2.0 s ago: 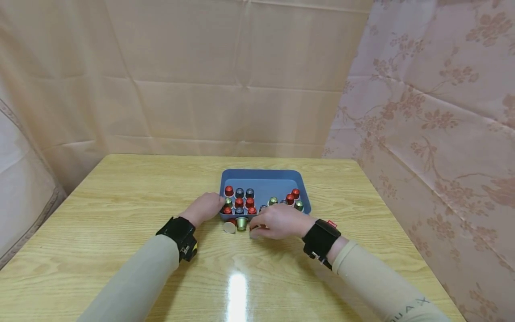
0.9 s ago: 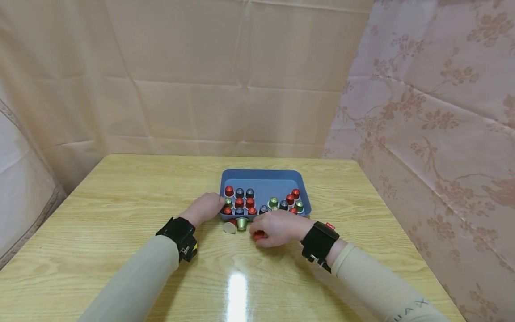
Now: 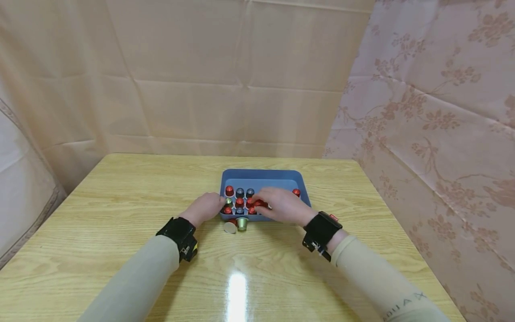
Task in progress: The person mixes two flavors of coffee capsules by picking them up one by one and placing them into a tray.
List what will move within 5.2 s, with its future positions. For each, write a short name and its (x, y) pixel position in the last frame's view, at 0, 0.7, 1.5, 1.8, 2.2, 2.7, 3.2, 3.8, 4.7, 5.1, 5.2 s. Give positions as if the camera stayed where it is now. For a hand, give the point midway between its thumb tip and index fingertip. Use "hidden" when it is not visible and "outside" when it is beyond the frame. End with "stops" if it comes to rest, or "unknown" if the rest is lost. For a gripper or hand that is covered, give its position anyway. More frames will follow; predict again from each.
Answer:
green coffee capsule: (242, 224) (242, 224) (242, 224) (242, 224) (242, 224) (242, 224) (242, 224) (250, 226) (252, 230) stops
right hand: (255, 207) (259, 199) (259, 200) (260, 201) (259, 201) (249, 211) (244, 224) (247, 228) (251, 235) (250, 236) (248, 233)

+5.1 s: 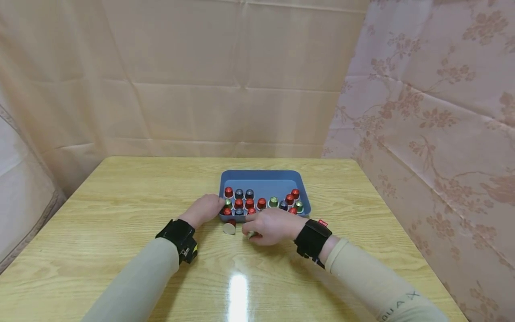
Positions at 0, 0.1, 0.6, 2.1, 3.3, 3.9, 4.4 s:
green coffee capsule: (252, 233) (251, 232) (254, 211) (268, 191) stops
right hand: (249, 237) (247, 234) (251, 213) (266, 191) (264, 191) (240, 216) (235, 229)

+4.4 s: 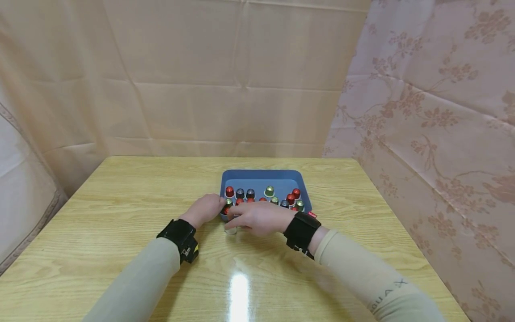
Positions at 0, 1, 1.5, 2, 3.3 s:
red coffee capsule: (232, 229) (241, 236) (245, 223) (254, 206) hidden
right hand: (236, 229) (239, 239) (239, 225) (253, 210) unknown

